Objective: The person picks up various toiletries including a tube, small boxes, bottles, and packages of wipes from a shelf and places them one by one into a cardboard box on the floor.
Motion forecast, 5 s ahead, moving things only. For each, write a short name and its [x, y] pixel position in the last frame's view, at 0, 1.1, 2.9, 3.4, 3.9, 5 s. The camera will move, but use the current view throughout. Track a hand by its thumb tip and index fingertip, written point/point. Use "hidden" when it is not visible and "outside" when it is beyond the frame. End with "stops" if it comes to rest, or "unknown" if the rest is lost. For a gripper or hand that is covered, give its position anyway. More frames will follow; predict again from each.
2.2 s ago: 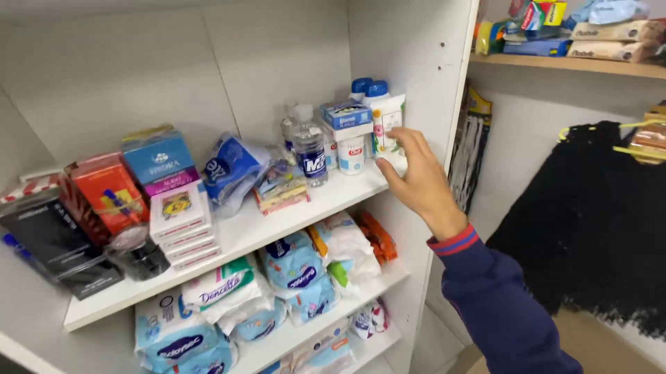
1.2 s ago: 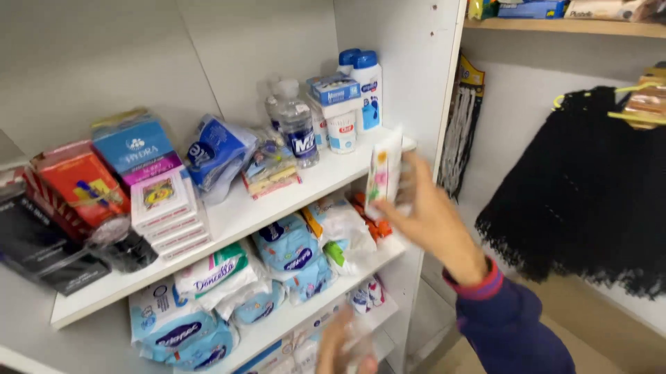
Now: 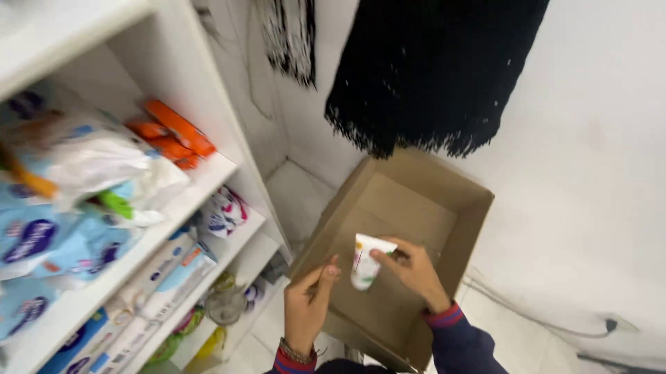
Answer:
white tube with flower print: [368, 260] [378, 233] hidden hidden hidden [379, 229]
stack of small blue and white boxes: hidden hidden outside outside outside [363, 251]
left hand: [331, 272]/[335, 258] [345, 268]/[350, 262] unknown
right hand: [372, 254]/[370, 245] [377, 239]/[381, 227] outside outside [31, 62]/outside [373, 255]/[363, 241]

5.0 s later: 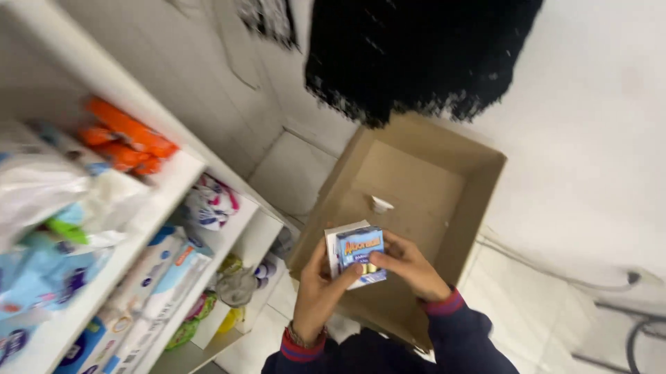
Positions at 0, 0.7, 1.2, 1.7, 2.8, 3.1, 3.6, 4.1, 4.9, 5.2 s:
stack of small blue and white boxes: [357, 256] [402, 233] stops
white cotton swab jar: hidden hidden hidden hidden outside outside [131, 282] [371, 237] [368, 232] [371, 228]
left hand: [361, 265]/[340, 225] [371, 257]/[371, 257] [371, 258]/[374, 254] [326, 225]/[299, 196] [6, 346]/outside [8, 340]/outside [189, 294]/[117, 251] [353, 232]/[357, 217] [365, 251]/[367, 246] [362, 244]/[361, 240]
right hand: [369, 257]/[359, 238] [400, 227]/[405, 230] [398, 233]/[410, 226] [345, 256]/[333, 241] outside outside [169, 272]/[135, 245] [367, 243]/[374, 227] stops

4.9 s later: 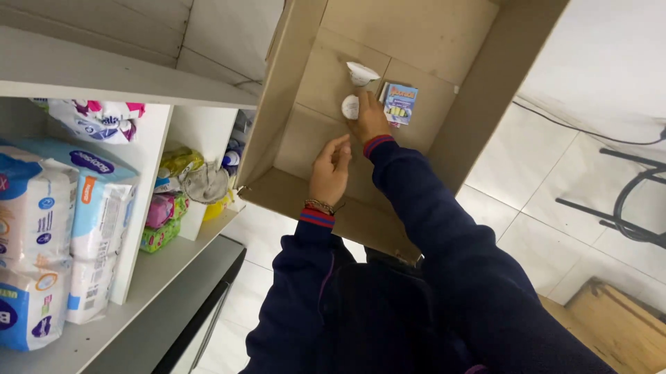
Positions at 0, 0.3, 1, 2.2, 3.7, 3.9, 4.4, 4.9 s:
white cotton swab jar: hidden hidden hidden hidden outside [224, 223] [345, 152] [351, 152]
white cotton swab jar: hidden hidden hidden hidden hidden [265, 235] [386, 158] [368, 161]
left hand: [345, 147]/[348, 137] [339, 142]/[340, 131] outside/[20, 300] unknown
right hand: [351, 118]/[356, 92] [347, 129]/[353, 102] outside/[91, 356] unknown

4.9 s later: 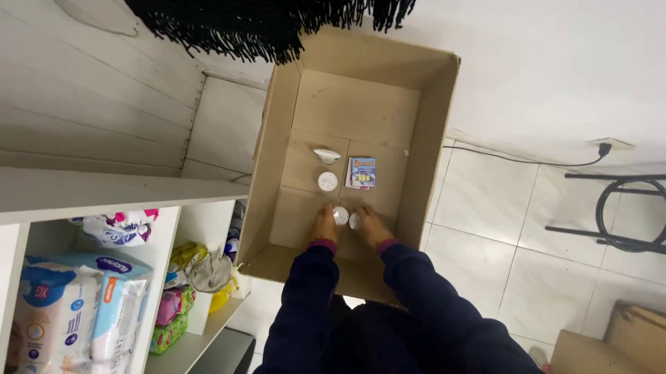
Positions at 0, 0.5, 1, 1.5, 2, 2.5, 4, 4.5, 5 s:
white cotton swab jar: [339, 215] hidden hidden hidden hidden hidden hidden [344, 245] [344, 245]
white cotton swab jar: [356, 220] hidden hidden hidden hidden hidden hidden [366, 249] [366, 249]
pair of white bottles with blue caps: hidden hidden hidden hidden hidden hidden [361, 248] [387, 197] [390, 197]
left hand: [342, 223]/[333, 206] [328, 201]/[312, 177] outside unknown
right hand: [356, 229]/[353, 207] [326, 211]/[316, 182] [60, 370]/outside unknown

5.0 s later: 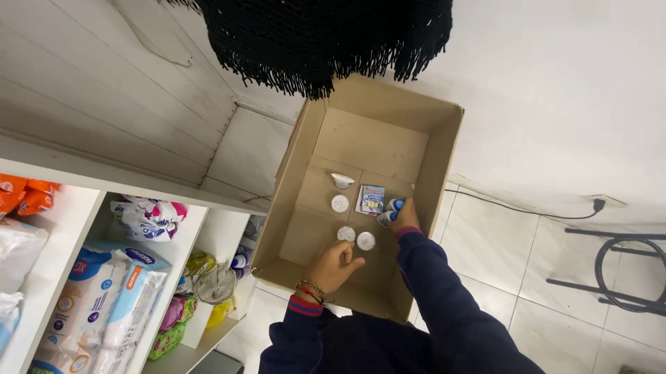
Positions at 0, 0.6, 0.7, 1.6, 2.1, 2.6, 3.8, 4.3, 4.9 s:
pair of white bottles with blue caps: [390, 213] [391, 217] hidden hidden hidden hidden hidden hidden [394, 228]
clear bottle with dark blue label: outside outside outside outside outside hidden hidden [125, 303] [342, 237]
clear bottle with dark blue label: hidden hidden hidden hidden hidden hidden hidden outside [306, 242]
left hand: [364, 258]/[347, 262] [362, 262]/[349, 261] [353, 248]/[345, 249] unknown
right hand: [385, 220]/[401, 198] [379, 228]/[405, 194] [372, 219]/[393, 187] outside unknown

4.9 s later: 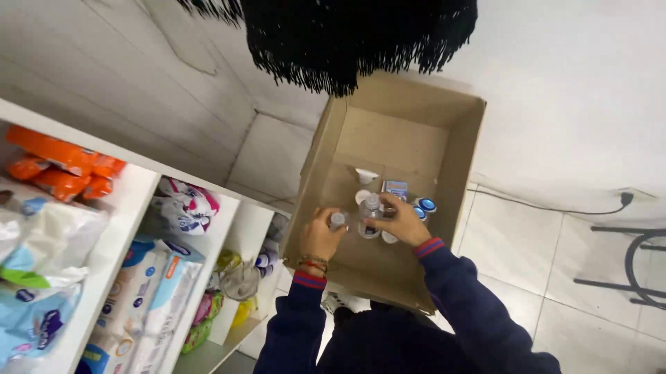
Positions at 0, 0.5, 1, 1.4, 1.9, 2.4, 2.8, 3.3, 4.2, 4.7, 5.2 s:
clear bottle with dark blue label: [371, 216] [350, 236] [351, 232] [355, 229] hidden hidden hidden hidden hidden hidden hidden
left hand: [345, 227]/[339, 212] [333, 228]/[333, 220] [338, 230]/[335, 221] [344, 226]/[334, 212] [308, 248]/[268, 207] outside outside outside outside outside outside
right hand: [364, 223]/[369, 200] [348, 245]/[347, 224] [353, 241]/[348, 221] [354, 228]/[351, 210] [304, 258]/[284, 215] outside/[49, 373] outside outside outside outside outside

